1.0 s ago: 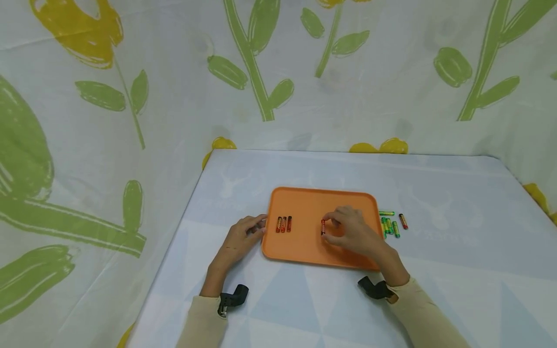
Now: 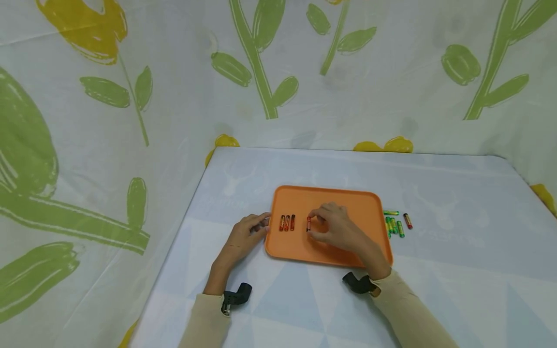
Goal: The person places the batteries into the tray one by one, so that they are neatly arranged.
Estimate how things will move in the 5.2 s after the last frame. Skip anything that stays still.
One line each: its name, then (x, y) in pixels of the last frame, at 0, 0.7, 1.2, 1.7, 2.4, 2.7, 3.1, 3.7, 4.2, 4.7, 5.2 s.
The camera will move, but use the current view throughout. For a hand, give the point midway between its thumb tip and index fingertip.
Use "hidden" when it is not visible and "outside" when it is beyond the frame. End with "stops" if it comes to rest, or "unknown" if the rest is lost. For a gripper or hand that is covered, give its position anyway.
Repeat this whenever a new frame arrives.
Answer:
right hand: (307, 229) (301, 227) (299, 226) (297, 225) (309, 225) (328, 225) (360, 227) (391, 225) (404, 224) stops

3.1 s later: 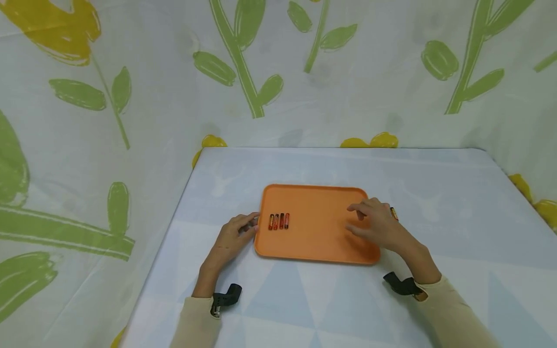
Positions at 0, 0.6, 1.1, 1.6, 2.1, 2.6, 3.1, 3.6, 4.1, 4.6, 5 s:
orange-red and black battery: (394, 214) (394, 214) (394, 214) (395, 213) (395, 214) (381, 214) (365, 216) (349, 216) (336, 218) (324, 219) (316, 219)
right hand: (347, 223) (378, 219) (390, 219) (393, 216) (393, 217) (379, 220) (365, 220) (349, 222) (335, 223) (323, 224) (314, 225)

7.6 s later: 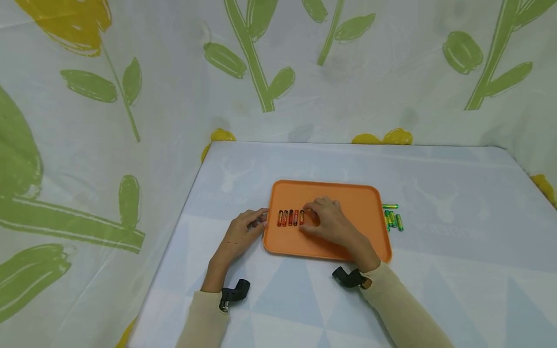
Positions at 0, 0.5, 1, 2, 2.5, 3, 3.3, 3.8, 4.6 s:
green battery: (386, 217) (386, 217) (387, 219) (388, 222) (389, 222) (374, 223) (364, 223) (350, 223) (336, 219)
right hand: (300, 221) (326, 220) (371, 222) (386, 225) (389, 225) (373, 227) (362, 229) (349, 229) (334, 225)

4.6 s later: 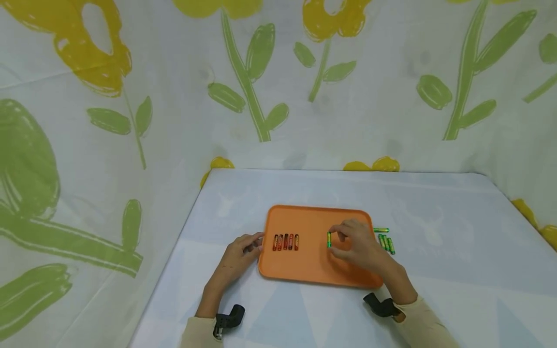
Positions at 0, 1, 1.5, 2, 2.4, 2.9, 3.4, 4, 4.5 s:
green battery: (329, 239) (312, 239) (306, 241) (303, 241) stops
right hand: (328, 244) (310, 244) (305, 245) (301, 246) (300, 246) (302, 245) (325, 240) (369, 241) (381, 244)

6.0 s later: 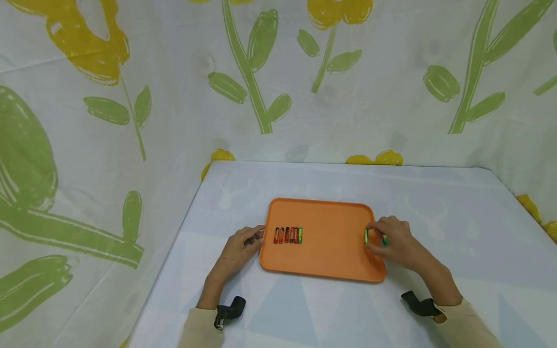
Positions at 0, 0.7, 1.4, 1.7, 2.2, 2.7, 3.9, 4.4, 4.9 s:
green battery: (366, 236) (344, 236) (331, 236) (326, 236) (319, 234) (312, 234) (306, 236) stops
right hand: (366, 241) (344, 242) (329, 241) (324, 241) (317, 240) (310, 240) (304, 240) (322, 236) (357, 235)

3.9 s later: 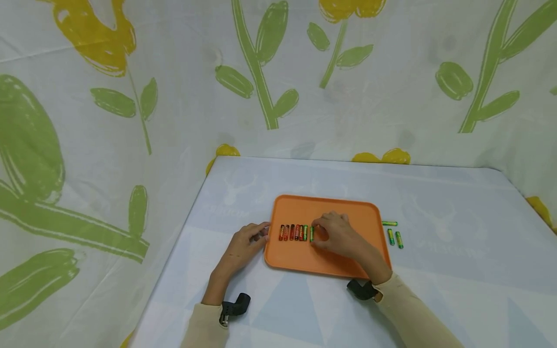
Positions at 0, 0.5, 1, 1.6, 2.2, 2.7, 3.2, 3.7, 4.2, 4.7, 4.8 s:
green battery: (391, 237) (391, 237) (391, 237) (391, 237) (392, 236) (392, 235) (387, 234) (377, 232) (367, 233) (356, 233) (355, 233)
right hand: (310, 238) (328, 235) (364, 234) (387, 236) (390, 238) (391, 240) (387, 238) (376, 239) (365, 239) (355, 239) (354, 240)

